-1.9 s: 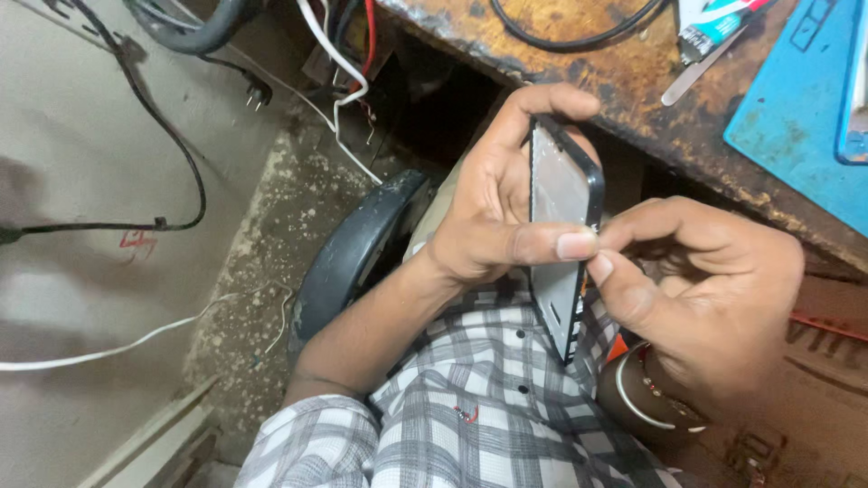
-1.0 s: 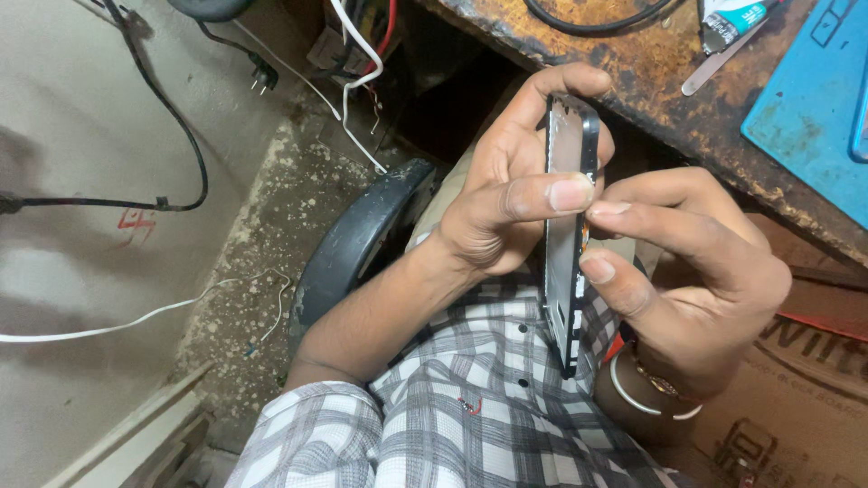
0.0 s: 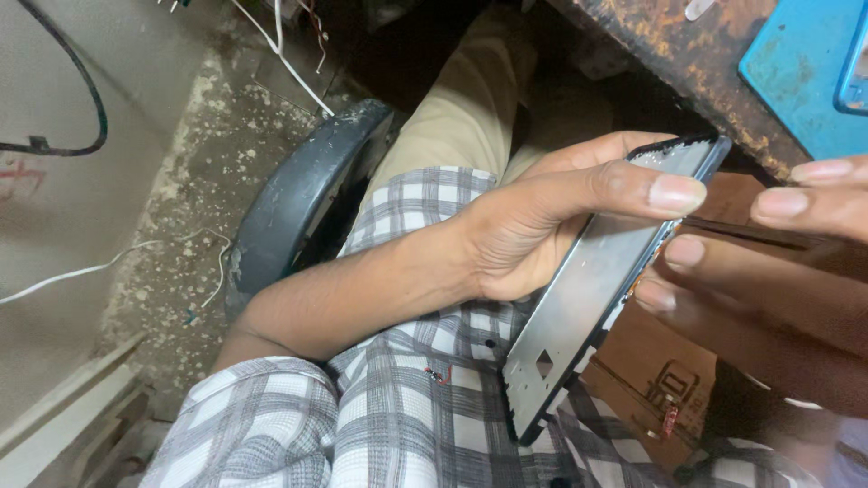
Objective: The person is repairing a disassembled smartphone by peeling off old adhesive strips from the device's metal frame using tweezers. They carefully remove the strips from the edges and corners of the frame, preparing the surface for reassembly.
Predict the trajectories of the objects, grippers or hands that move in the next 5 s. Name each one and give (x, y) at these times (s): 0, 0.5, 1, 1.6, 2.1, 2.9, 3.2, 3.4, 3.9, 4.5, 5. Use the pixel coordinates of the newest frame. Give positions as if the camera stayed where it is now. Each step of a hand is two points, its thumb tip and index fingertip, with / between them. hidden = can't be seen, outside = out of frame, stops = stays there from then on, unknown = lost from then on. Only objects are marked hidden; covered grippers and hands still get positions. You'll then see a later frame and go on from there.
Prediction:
black-edged phone frame with orange flex cable: (604, 278) (601, 269) (596, 266) (600, 265) (591, 246) (599, 254) (598, 258) (595, 253) (591, 236) (604, 308) (625, 311)
left hand: (652, 183)/(698, 170) (662, 177)/(690, 154) (659, 177)/(688, 163) (656, 177)/(689, 158) (638, 153)/(661, 117) (639, 170)/(674, 124) (627, 181)/(676, 130) (637, 181)/(666, 123) (606, 187)/(623, 102) (663, 250)/(701, 231) (657, 252)/(662, 279)
right hand: (763, 289)/(677, 304) (717, 302)/(677, 259) (704, 332)/(667, 280) (697, 369)/(654, 305) (628, 347)/(600, 305) (671, 362)/(642, 286) (667, 379)/(630, 301) (671, 330)/(643, 288) (684, 260)/(701, 273) (652, 288)/(697, 176) (689, 323)/(740, 257)

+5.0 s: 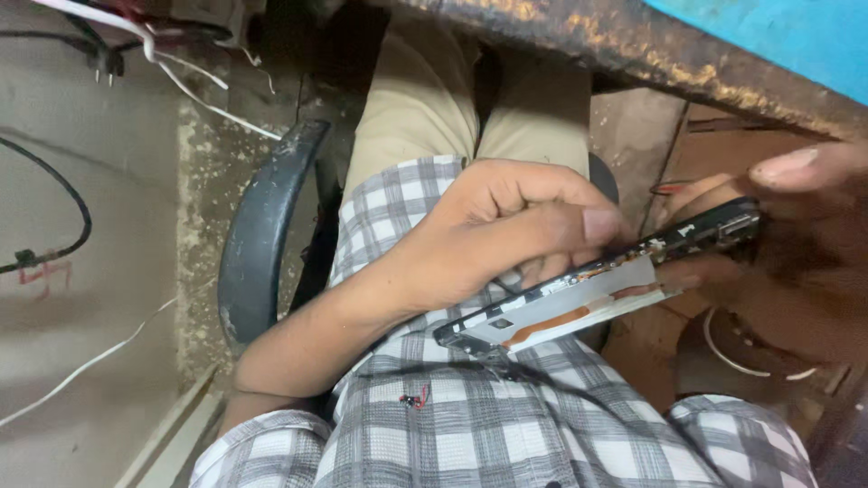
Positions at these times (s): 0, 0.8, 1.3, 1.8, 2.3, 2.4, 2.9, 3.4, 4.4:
black-edged phone frame with orange flex cable: (597, 282) (601, 330) (587, 339) (584, 335) (596, 328) (591, 315) (530, 278) (528, 283) (525, 270)
left hand: (594, 224)/(616, 248) (571, 349)/(556, 339) (549, 356)/(542, 344) (555, 342)/(549, 334) (572, 346)/(580, 319) (561, 342)/(568, 309) (501, 352)/(506, 305) (513, 361)/(504, 302) (516, 308)/(500, 282)
right hand: (691, 268)/(733, 182) (639, 236)/(620, 246) (621, 318)/(627, 220) (624, 325)/(614, 235) (637, 309)/(631, 251) (626, 292)/(626, 242) (587, 272)/(572, 181) (611, 262)/(592, 185) (553, 243)/(610, 144)

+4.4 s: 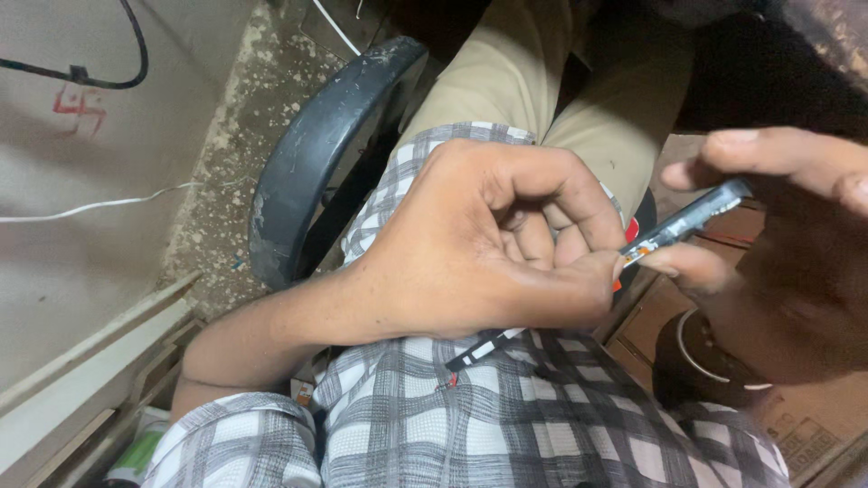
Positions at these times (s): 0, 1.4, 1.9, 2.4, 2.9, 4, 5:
black-edged phone frame with orange flex cable: (624, 260) (624, 253) (619, 245) (619, 250) (618, 248) (650, 249) (656, 258)
left hand: (615, 293)/(601, 262) (600, 296)/(596, 261) (589, 297)/(599, 250) (593, 301)/(589, 254) (596, 298)/(595, 252) (618, 300)/(672, 229) (640, 310)/(677, 249)
right hand: (645, 246)/(776, 151) (649, 240)/(742, 131) (648, 254)/(656, 241) (650, 244)/(725, 136) (644, 252)/(651, 245) (704, 271)/(735, 224) (721, 291)/(772, 210)

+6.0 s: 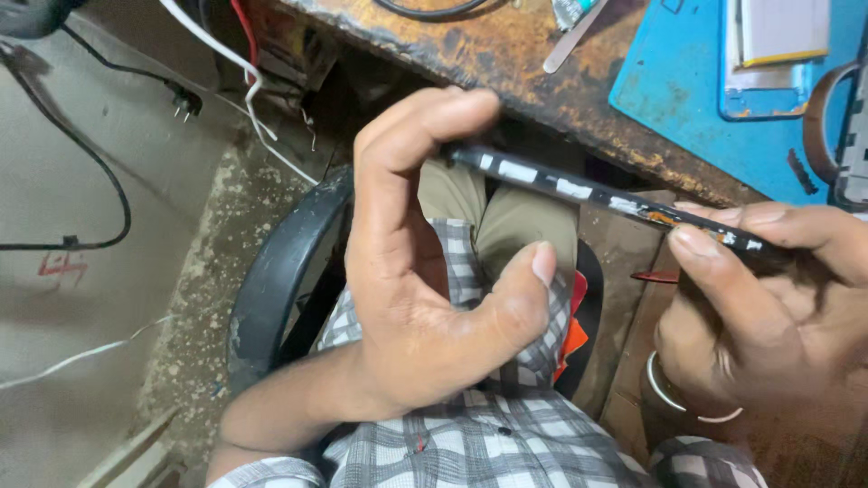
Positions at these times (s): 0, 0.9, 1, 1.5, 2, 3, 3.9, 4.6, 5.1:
black-edged phone frame with orange flex cable: (617, 203) (665, 140) (666, 145) (662, 159) (657, 163) (654, 166) (650, 181) (640, 178) (636, 178)
left hand: (537, 250)/(462, 105) (676, 184)/(666, 178) (669, 184)/(669, 181) (662, 189)/(661, 191) (661, 202)/(650, 211) (652, 221)/(645, 217) (648, 219)/(640, 224) (649, 218)/(635, 214) (645, 217)/(630, 216)
right hand: (715, 258)/(703, 235) (735, 232)/(758, 180) (726, 236)/(748, 189) (726, 295)/(719, 240) (694, 266)/(738, 243) (690, 260)/(705, 261) (692, 269)/(688, 239) (687, 264)/(685, 253) (680, 271)/(678, 253)

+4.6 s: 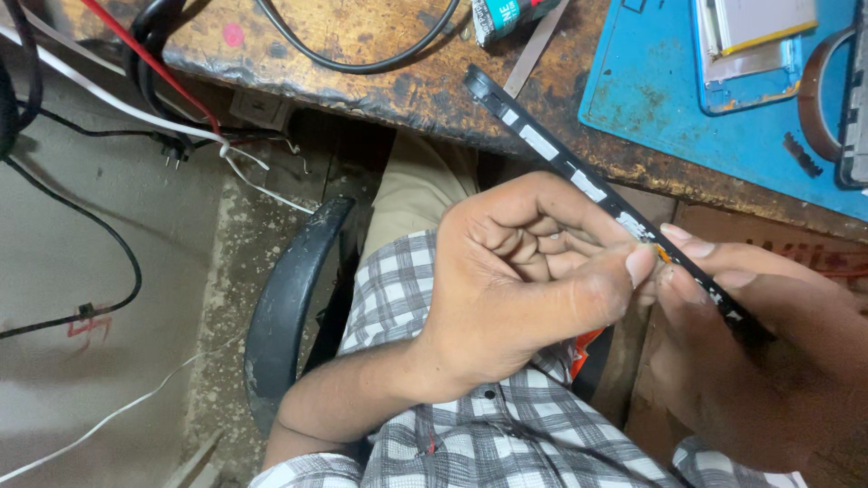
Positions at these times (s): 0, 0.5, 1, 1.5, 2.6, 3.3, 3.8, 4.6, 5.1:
black-edged phone frame with orange flex cable: (617, 210) (614, 209) (614, 209) (601, 217) (637, 300) (615, 348) (632, 342) (745, 200) (746, 185)
worn grey phone frame: (857, 106) (857, 106) (857, 106) (857, 106) (857, 106) (857, 106) (857, 106) (857, 106) outside
left hand: (615, 273)/(605, 263) (612, 271)/(600, 265) (608, 260)/(614, 256) (603, 252)/(600, 258) (455, 352)/(434, 364) (615, 352)/(659, 325) (623, 350)/(689, 303) (757, 238)/(718, 123) (749, 250)/(666, 88)
right hand: (680, 285)/(679, 271) (675, 291)/(674, 269) (692, 292)/(719, 262) (689, 327)/(721, 294) (708, 335)/(727, 318) (681, 353)/(655, 342) (694, 327)/(721, 257) (839, 156)/outside (813, 154)/outside

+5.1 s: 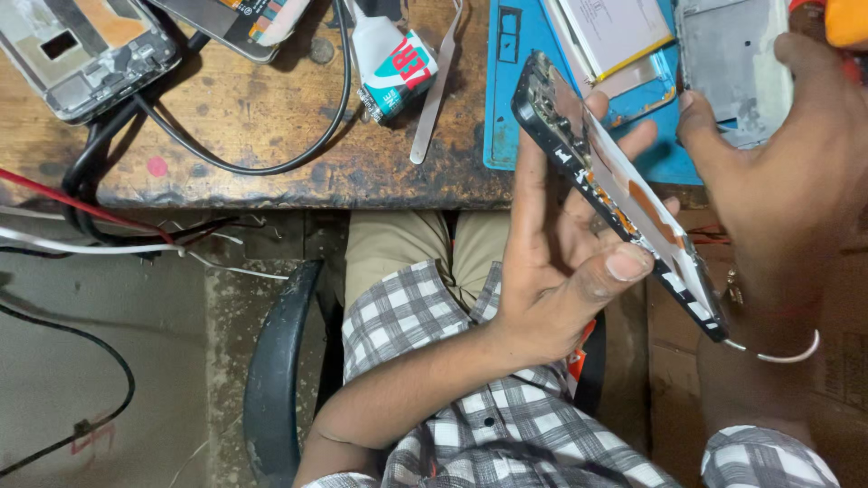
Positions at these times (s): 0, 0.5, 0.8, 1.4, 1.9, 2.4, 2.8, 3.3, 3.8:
black-edged phone frame with orange flex cable: (617, 197) (625, 194) (635, 203) (630, 211) (620, 208) (618, 218) (612, 217) (608, 232) (597, 243)
worn grey phone frame: (735, 52) (728, 154) (708, 186) (704, 206) (811, 17) (783, 15) (761, 36) stops
left hand: (632, 258)/(532, 121) (634, 265)/(546, 130) (646, 272)/(558, 129) (634, 277)/(555, 138) (621, 261)/(541, 86) (615, 272)/(525, 95) (619, 283)/(515, 145) (634, 292)/(538, 160) (622, 298)/(526, 165)
right hand: (712, 131)/(785, 78) (785, 270)/(744, 168) (766, 279)/(729, 182) (750, 274)/(712, 179) (743, 88)/(824, 29) (727, 67)/(836, 21) (741, 215)/(795, 159) (660, 278)/(718, 193) (634, 286)/(763, 150)

